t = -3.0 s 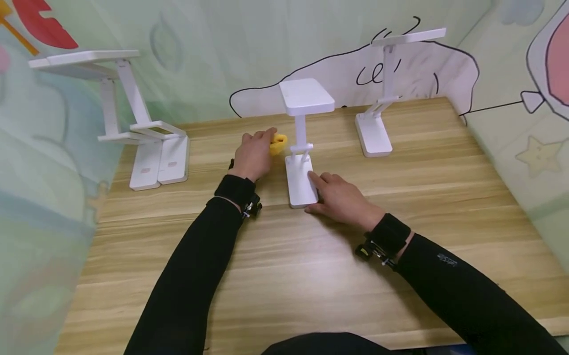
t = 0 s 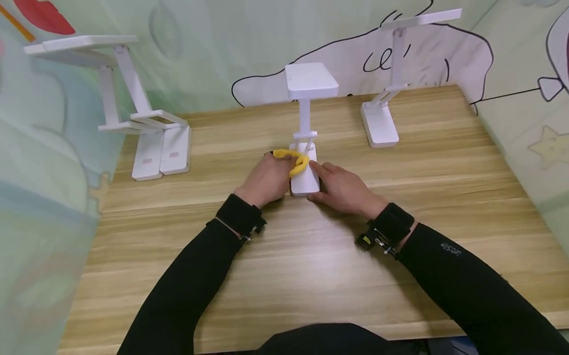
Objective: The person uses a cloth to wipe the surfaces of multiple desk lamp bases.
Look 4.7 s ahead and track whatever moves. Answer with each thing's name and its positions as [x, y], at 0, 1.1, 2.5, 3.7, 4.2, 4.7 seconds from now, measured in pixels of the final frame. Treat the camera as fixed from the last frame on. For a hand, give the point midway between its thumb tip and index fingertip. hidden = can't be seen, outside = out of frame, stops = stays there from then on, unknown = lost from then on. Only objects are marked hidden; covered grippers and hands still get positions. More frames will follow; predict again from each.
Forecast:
yellow cloth with black trim: [296, 162] [285, 167] [302, 185] [293, 192] stops
white folding desk lamp: [305, 129] [307, 127] [312, 121] [318, 120] [327, 105] [335, 94]
left hand: [299, 166] [292, 153] [304, 183] [301, 202] stops
right hand: [315, 179] [317, 178] [321, 173] [326, 174] [333, 161] [340, 150]

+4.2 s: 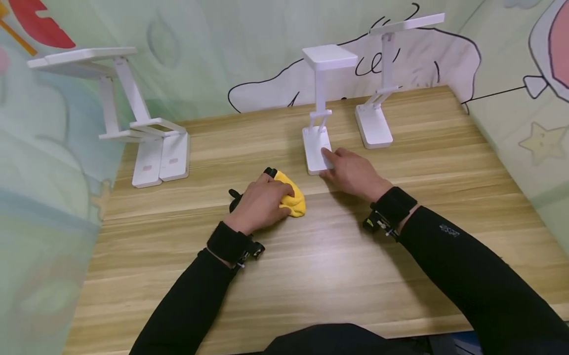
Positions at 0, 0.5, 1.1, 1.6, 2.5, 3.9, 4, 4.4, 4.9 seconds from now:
yellow cloth with black trim: [292, 193] [292, 194] [292, 194] [291, 195] [275, 178] [312, 192] [313, 192] [328, 182] [326, 183]
white folding desk lamp: [320, 108] [327, 97] [330, 91] stops
left hand: [298, 204] [297, 204] [298, 203] [298, 204] [280, 176] [315, 196] [312, 195] [282, 176] [233, 160]
right hand: [329, 163] [335, 152] [338, 144] [338, 144] [344, 146] [313, 175] [316, 176] [333, 177] [332, 176]

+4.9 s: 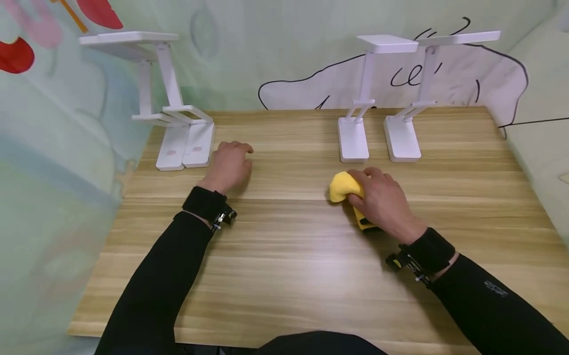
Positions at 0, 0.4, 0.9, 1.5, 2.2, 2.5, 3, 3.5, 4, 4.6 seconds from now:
yellow cloth with black trim: [349, 191] [351, 188] [350, 189] [351, 189] [350, 189] [350, 189] [349, 190] [347, 191] [350, 187] [367, 184]
white folding desk lamp: [175, 101] [175, 101] [175, 101] [176, 101] [180, 103] [190, 106] [216, 113] [249, 126] [278, 138] [317, 149]
left hand: [257, 156] [225, 145] [219, 147] [218, 153] [222, 157] [229, 158] [250, 166] [276, 180] [296, 193] [318, 207]
right hand: [356, 185] [358, 181] [358, 183] [358, 184] [358, 183] [357, 184] [357, 185] [352, 186] [360, 183] [378, 182]

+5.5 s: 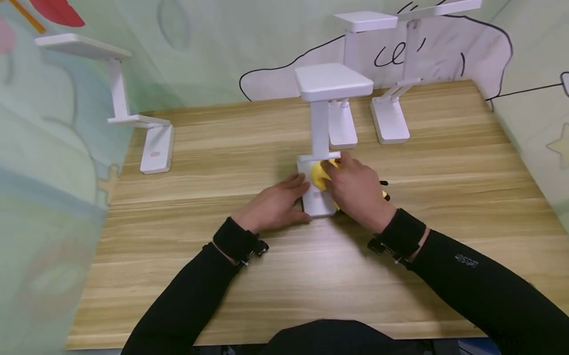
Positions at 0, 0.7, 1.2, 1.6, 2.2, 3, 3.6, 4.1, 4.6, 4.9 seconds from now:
yellow cloth with black trim: [323, 177] [334, 174] [318, 176] [337, 193] [335, 192] [342, 210] [344, 197] [335, 183] [349, 203] [358, 222]
right hand: [329, 174] [343, 170] [324, 172] [333, 177] [330, 178] [334, 208] [339, 178] [345, 164] [344, 187] [349, 211]

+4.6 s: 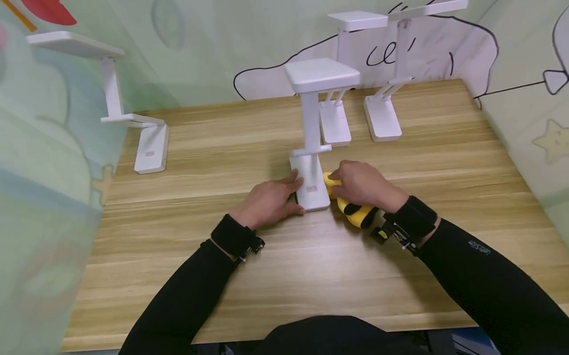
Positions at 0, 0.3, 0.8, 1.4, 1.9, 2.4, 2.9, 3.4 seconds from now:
yellow cloth with black trim: [343, 200] [352, 218] [320, 187] [318, 173] [307, 168] [339, 178] [334, 167] [333, 171]
right hand: [338, 184] [343, 208] [317, 181] [322, 164] [312, 171] [339, 161] [314, 148] [323, 149]

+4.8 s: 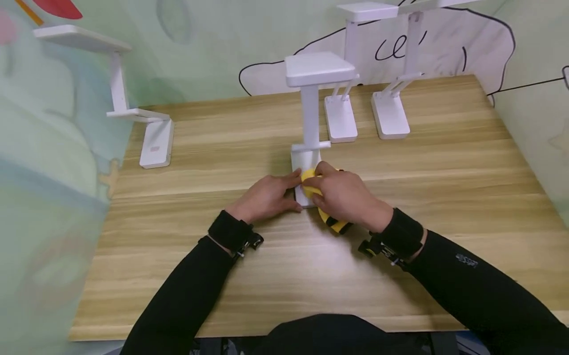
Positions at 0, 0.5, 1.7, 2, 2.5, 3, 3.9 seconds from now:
yellow cloth with black trim: [317, 197] [329, 195] [313, 194] [294, 197] [282, 179] [306, 182] [300, 161]
left hand: [311, 192] [311, 192] [315, 175] [303, 180] [284, 173] [312, 171] [301, 168]
right hand: [315, 192] [329, 193] [322, 185] [309, 196] [334, 188] [320, 176] [324, 188]

